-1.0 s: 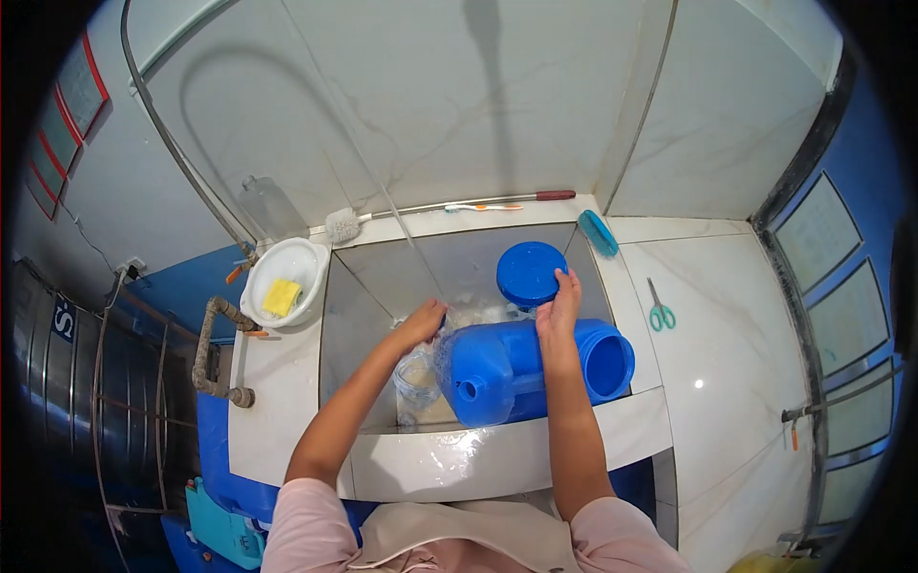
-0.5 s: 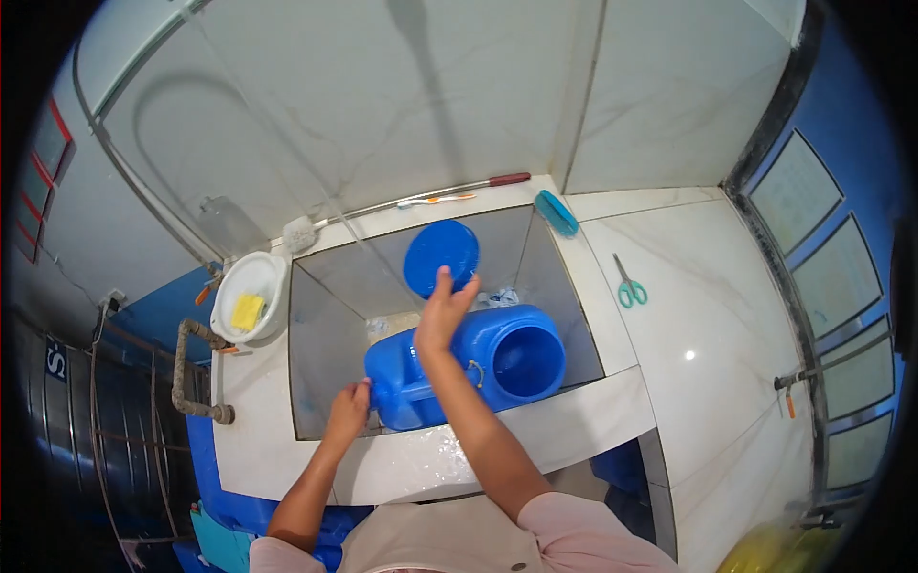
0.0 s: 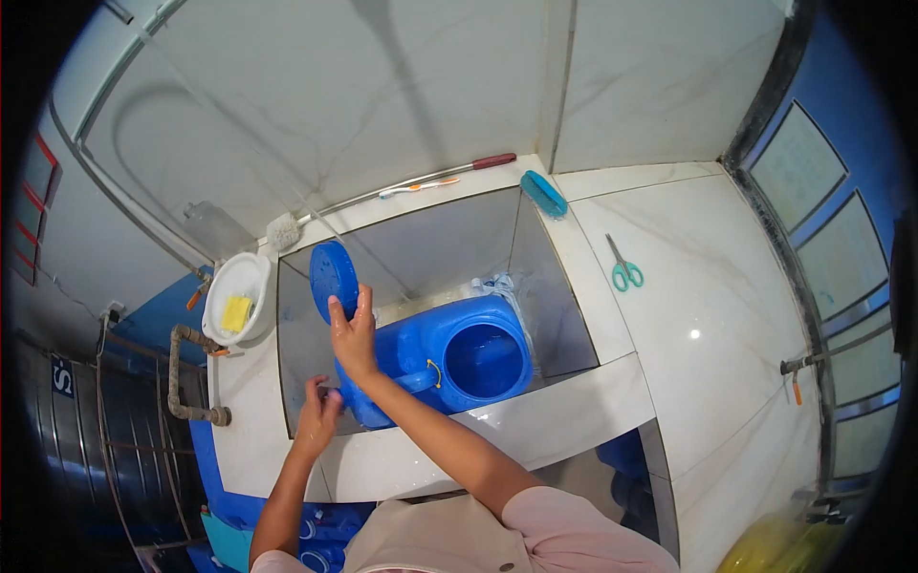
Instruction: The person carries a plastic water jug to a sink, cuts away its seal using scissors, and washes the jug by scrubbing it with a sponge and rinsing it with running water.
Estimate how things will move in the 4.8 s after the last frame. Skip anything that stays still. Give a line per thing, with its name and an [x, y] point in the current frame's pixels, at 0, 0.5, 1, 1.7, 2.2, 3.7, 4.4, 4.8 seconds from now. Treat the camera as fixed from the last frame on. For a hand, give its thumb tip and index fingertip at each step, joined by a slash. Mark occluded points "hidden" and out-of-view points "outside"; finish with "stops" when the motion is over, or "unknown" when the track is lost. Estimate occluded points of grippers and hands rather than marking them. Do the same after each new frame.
blue plastic water jug: [430, 364] [430, 364] [430, 364] [430, 364] [354, 378] [353, 334] [348, 335] [329, 346]
large round blue lid: [333, 281] [427, 275] [433, 284] [449, 284] [371, 264] [423, 260] [416, 257] [400, 276]
small blue spout cap: [324, 393] [318, 402] [324, 402] [328, 399] [320, 402] [319, 350] [326, 366] [324, 393]
left hand: [341, 393]/[335, 386] [317, 391]/[318, 387] [320, 384]/[325, 393] [331, 398]/[330, 386] [393, 399]/[385, 377] [389, 316]/[383, 308] [384, 320]/[379, 314] [368, 338]/[359, 332]
right hand: [335, 294]/[350, 285] [437, 296]/[439, 276] [442, 311]/[439, 292] [463, 303]/[465, 286] [389, 296]/[380, 284] [411, 278]/[396, 242] [399, 306]/[396, 254] [323, 220]/[338, 223]

